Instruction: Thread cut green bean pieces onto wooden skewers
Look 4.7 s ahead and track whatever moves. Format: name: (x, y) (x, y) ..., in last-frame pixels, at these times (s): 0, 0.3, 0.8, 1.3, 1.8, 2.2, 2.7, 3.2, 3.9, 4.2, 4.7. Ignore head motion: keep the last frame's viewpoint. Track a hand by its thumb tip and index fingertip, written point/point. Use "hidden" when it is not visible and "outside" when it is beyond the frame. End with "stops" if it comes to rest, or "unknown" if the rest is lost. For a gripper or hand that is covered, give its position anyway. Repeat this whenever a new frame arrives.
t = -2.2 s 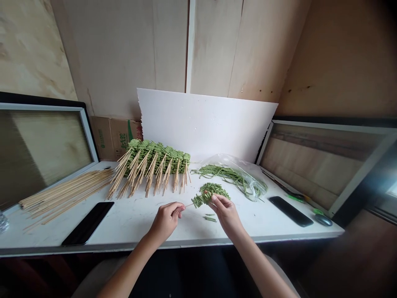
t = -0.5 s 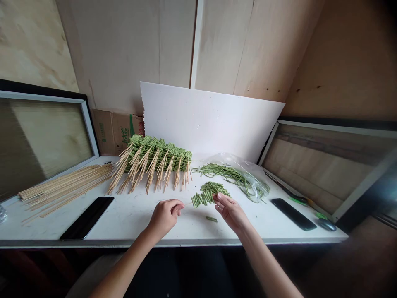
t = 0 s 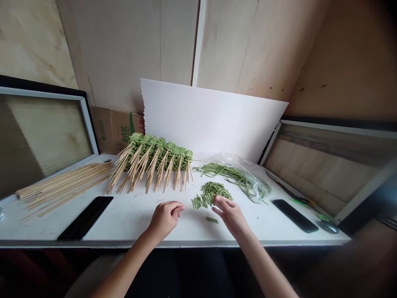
wooden skewer with green bean pieces: (195, 204) (196, 205) (189, 196) (189, 197) (193, 203) (195, 204) (194, 203) (194, 204) (194, 201) stops
short cut green bean piece: (212, 219) (212, 219) (210, 216) (209, 208) (210, 199) (211, 198) (210, 199) (210, 200) (209, 196) hidden hidden
short cut green bean piece: (213, 221) (213, 221) (213, 221) (213, 221) (213, 221) (213, 221) (213, 221) (213, 221) (213, 221) (213, 221) (213, 207)
left hand: (181, 206)/(183, 213) (182, 208)/(185, 214) (176, 202)/(178, 208) (175, 202)/(176, 209) (179, 207)/(179, 216) (180, 207)/(181, 215) (180, 208)/(181, 215) (178, 207)/(181, 214) stops
right hand: (218, 197)/(215, 198) (214, 199)/(213, 201) (213, 215)/(213, 217) (211, 207)/(212, 211) (217, 195)/(212, 198) (217, 194)/(213, 197) (216, 195)/(213, 198) (213, 199)/(212, 201) (212, 195)/(208, 197) (212, 210)/(213, 209) (213, 205)/(213, 208)

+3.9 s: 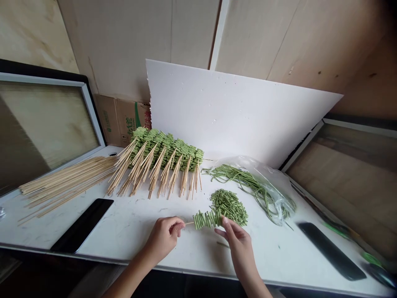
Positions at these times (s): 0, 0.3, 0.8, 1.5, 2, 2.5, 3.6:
short cut green bean piece: (223, 244) (223, 244) (224, 228) (224, 224) (224, 225) (224, 224) (225, 228)
right hand: (225, 218)/(219, 215) (222, 234)/(223, 231) (225, 229)/(224, 230) (229, 224)/(225, 222) (228, 224)/(223, 223) (229, 224)/(225, 222) (227, 226)/(224, 228)

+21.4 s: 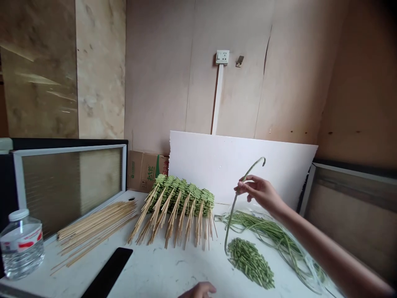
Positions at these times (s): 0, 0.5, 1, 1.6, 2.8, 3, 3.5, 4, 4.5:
long green bean: (236, 197) (220, 258) (187, 261) (184, 272) stops
snapped length of green bean: hidden hidden hidden (164, 232) outside outside outside outside outside
right hand: (240, 182)/(241, 185) (238, 257)/(232, 250) unknown

